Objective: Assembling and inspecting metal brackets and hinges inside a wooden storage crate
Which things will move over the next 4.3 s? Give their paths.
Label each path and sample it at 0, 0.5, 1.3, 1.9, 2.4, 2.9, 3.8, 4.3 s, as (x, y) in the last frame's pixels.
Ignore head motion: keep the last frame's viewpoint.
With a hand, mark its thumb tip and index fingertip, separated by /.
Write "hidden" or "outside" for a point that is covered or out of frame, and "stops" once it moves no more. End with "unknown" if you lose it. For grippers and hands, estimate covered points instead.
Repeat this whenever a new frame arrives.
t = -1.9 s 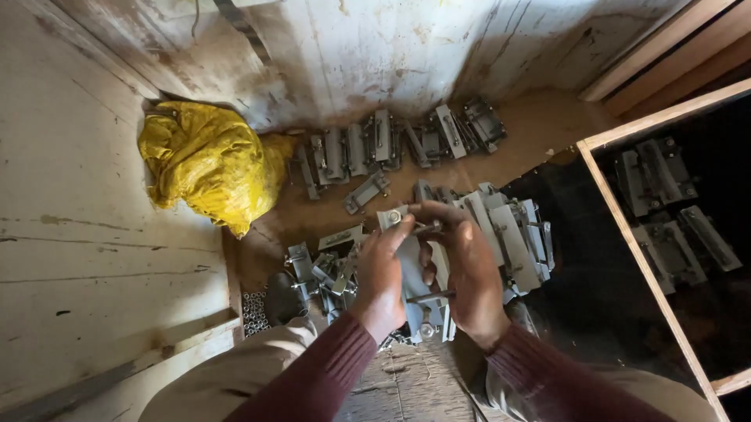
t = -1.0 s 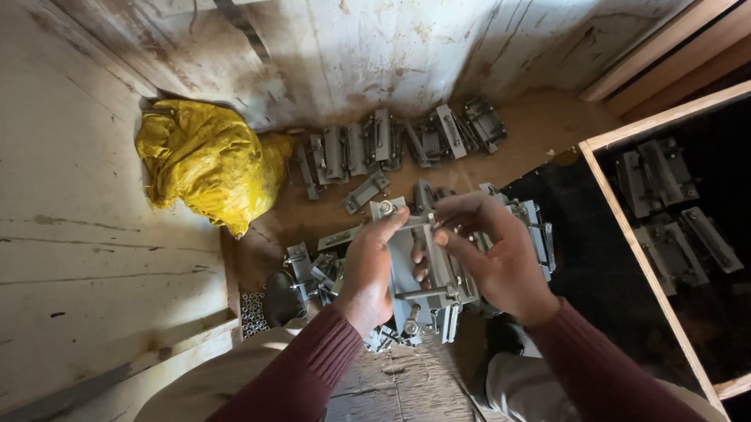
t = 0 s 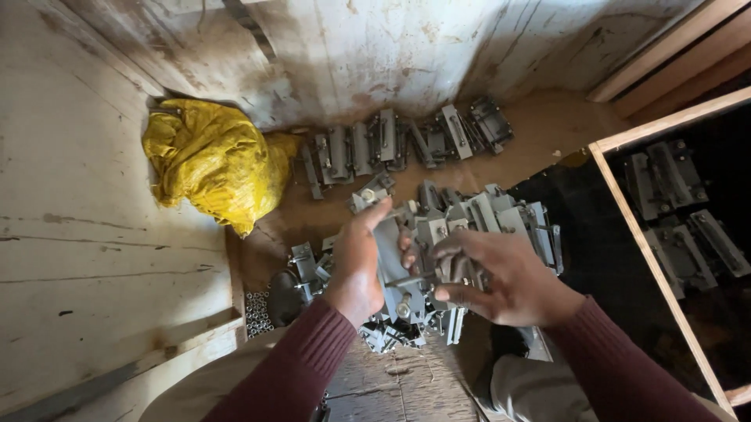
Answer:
grey metal bracket with bolts: (391, 258) (387, 257) (392, 259) (404, 245) (408, 247) (412, 243) (381, 252) (376, 256)
left hand: (386, 202)/(402, 212) (383, 198)/(399, 216) (388, 200)/(403, 219) (424, 232)/(403, 213) (418, 245)/(403, 220) (426, 245)/(406, 221) (397, 215)/(385, 216) (389, 221)/(373, 225)
right hand: (439, 286)/(434, 262) (436, 270)/(440, 271) (432, 277)/(439, 287) (426, 239)/(438, 208) (445, 227)/(443, 230) (444, 226)/(439, 248) (426, 270)/(420, 263) (414, 283)/(435, 300)

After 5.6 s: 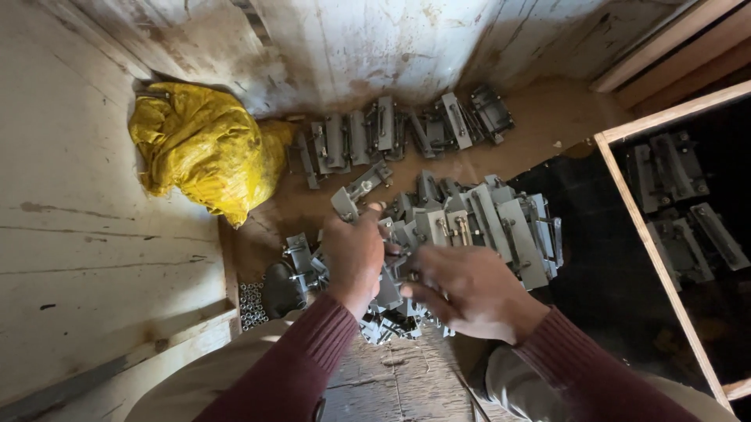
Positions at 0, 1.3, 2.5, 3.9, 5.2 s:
grey metal bracket with bolts: (368, 182) (368, 182) (368, 182) (365, 168) (373, 149)
left hand: (375, 209)/(359, 213) (373, 200)/(379, 205) (415, 186)/(388, 194) (362, 167)/(365, 167) (376, 154)/(376, 151)
right hand: (408, 286)/(415, 284) (407, 280)/(413, 274) (485, 263)/(496, 242) (420, 279)/(418, 266) (414, 310)/(404, 284)

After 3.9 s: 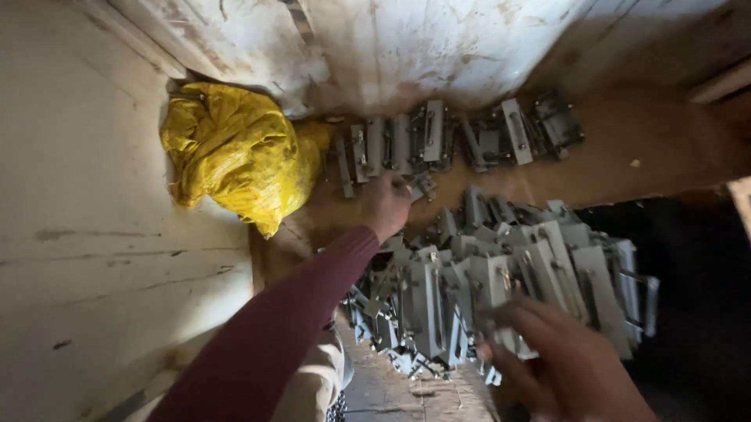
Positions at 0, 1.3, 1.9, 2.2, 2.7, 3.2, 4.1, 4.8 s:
grey metal bracket with bolts: (413, 189) (424, 168) (467, 302) (482, 323) (512, 316) (510, 312) (480, 287) (496, 297)
left hand: (409, 187)/(412, 185) (426, 173)/(425, 167) (515, 293)/(505, 242) (504, 300)/(514, 275) (555, 273)/(520, 263) (540, 255)/(536, 264) (513, 274)/(472, 253) (516, 281)/(507, 286)
right hand: (480, 348)/(475, 324) (466, 377)/(453, 338) (544, 347)/(552, 290) outside/(550, 305) (644, 309)/(553, 250) (643, 314)/(585, 240) (529, 278)/(519, 264) (562, 252)/(520, 278)

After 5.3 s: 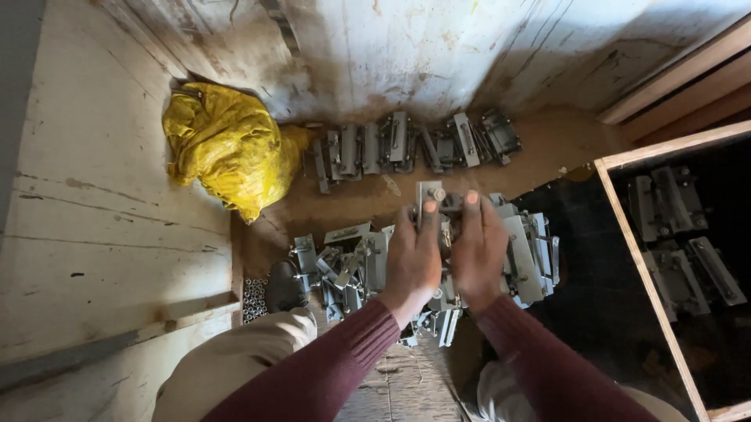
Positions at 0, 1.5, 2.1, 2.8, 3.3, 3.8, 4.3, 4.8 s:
grey metal bracket with bolts: (432, 234) (417, 238) (405, 228) (396, 224) (398, 222) (397, 223) (397, 222) (406, 222)
left hand: (428, 197)/(427, 211) (425, 188)/(436, 226) (403, 182)/(425, 215) (381, 175)/(409, 203) (386, 173)/(413, 201) (386, 176)/(415, 203) (405, 177)/(412, 201) (427, 218)/(407, 209)
right hand: (471, 188)/(447, 217) (454, 216)/(451, 219) (448, 226)/(446, 232) (428, 249)/(436, 253) (434, 243)/(445, 254) (431, 246)/(438, 256) (440, 227)/(445, 253) (431, 214)/(447, 208)

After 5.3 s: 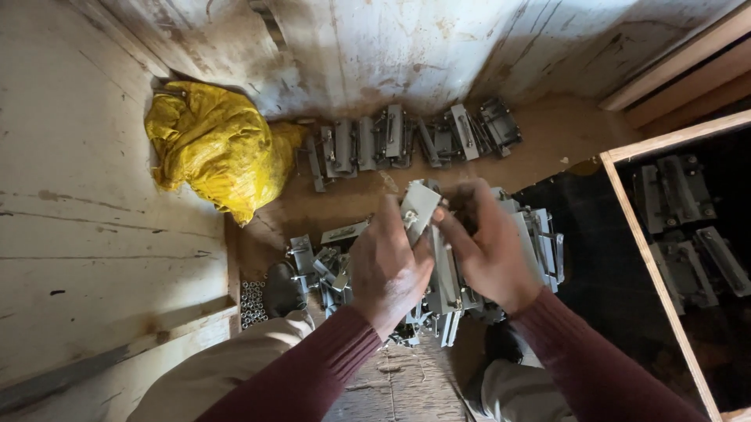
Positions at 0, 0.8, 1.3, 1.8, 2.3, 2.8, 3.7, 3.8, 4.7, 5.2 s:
grey metal bracket with bolts: (412, 225) (417, 227) (418, 226) (411, 224) (367, 224) (370, 225) (374, 227) (374, 227) (488, 230) (541, 313)
left hand: (424, 229)/(412, 208) (431, 233)/(414, 215) (431, 227)/(413, 209) (421, 216)/(401, 210) (377, 199)/(385, 217) (387, 204)/(387, 219) (389, 196)/(392, 208) (391, 196)/(392, 209) (478, 178)/(462, 182) (437, 178)/(445, 207)
right hand: (436, 206)/(438, 206) (445, 206)/(441, 225) (445, 211)/(447, 216) (449, 201)/(442, 212) (413, 270)/(412, 261) (420, 264)/(424, 267) (420, 266)/(420, 265) (418, 265)/(420, 264) (515, 186)/(470, 191) (533, 311)/(535, 294)

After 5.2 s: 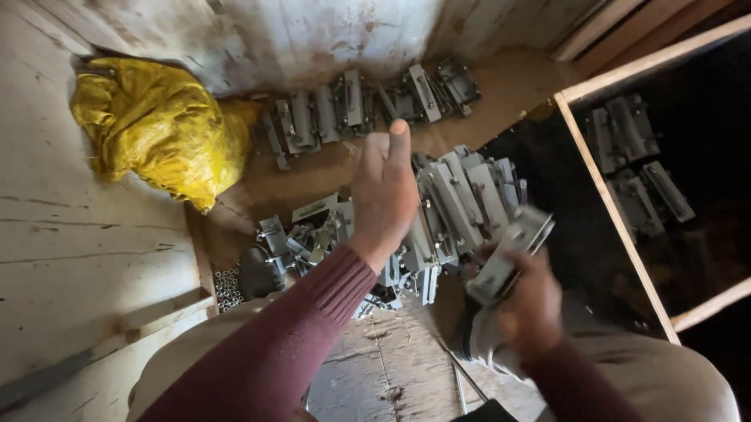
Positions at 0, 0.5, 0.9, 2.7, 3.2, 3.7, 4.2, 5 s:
grey metal bracket with bolts: (510, 254) (470, 288) hidden hidden hidden hidden hidden hidden
grey metal bracket with bolts: (275, 142) (275, 142) (275, 142) (275, 142) (266, 127) (297, 136) (375, 213) (376, 205)
left hand: (396, 124)/(408, 156) (392, 111)/(407, 141) (404, 110)/(410, 134) (267, 128)/(246, 111) (265, 142)/(262, 140) (296, 142)/(281, 134) (396, 217)/(379, 171) (380, 139)/(396, 156)
right hand: (503, 253)/(503, 238) (450, 302)/(458, 289) (445, 304)/(446, 290) unknown

